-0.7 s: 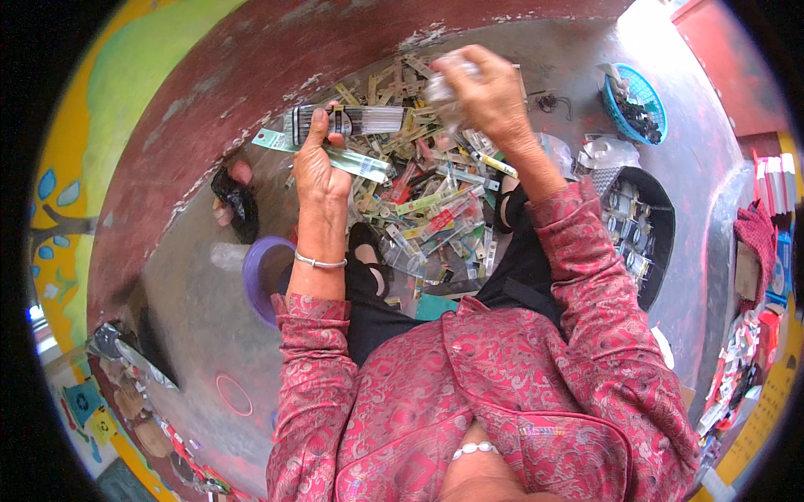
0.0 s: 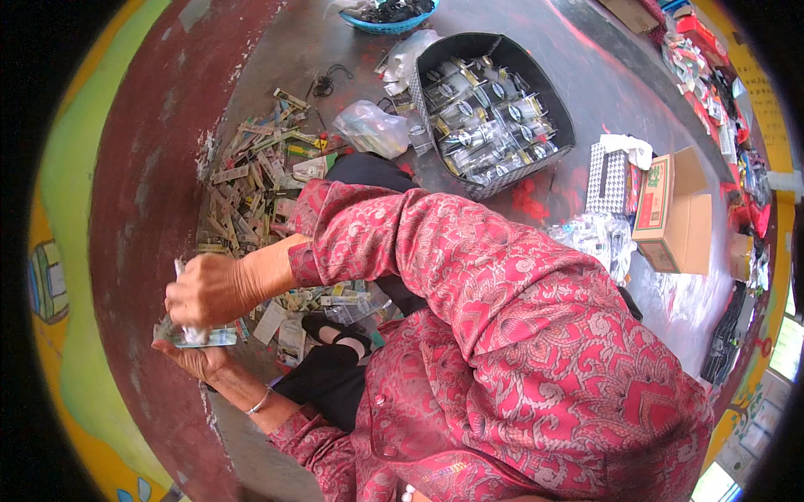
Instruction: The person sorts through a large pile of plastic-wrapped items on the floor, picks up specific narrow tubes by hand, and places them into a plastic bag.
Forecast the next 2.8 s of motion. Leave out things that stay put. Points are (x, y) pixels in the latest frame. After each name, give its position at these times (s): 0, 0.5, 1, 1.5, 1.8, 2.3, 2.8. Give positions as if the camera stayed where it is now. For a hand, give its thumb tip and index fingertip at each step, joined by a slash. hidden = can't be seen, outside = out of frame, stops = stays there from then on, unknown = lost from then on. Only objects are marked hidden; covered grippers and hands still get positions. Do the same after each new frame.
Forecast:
bundle of narrow plastic-wrapped packs: (205, 335) (190, 336) (185, 339) (171, 339) (175, 357) (180, 348) (183, 331)
crumpled white cloth: (192, 329) (181, 295) (219, 304) (209, 294) (196, 234) (208, 294) (203, 293)
left hand: (156, 336)/(171, 307) (171, 330)/(167, 310) (176, 330)/(173, 314) (168, 327)/(169, 327) (165, 348)/(167, 349) (171, 328)/(172, 330) (180, 311)/(180, 311)
right hand: (195, 320)/(193, 310) (212, 304)/(205, 304) (199, 321)/(204, 304) (193, 315)/(201, 299) (155, 229)/(163, 225) (186, 299)/(188, 289) (187, 309)/(191, 296)

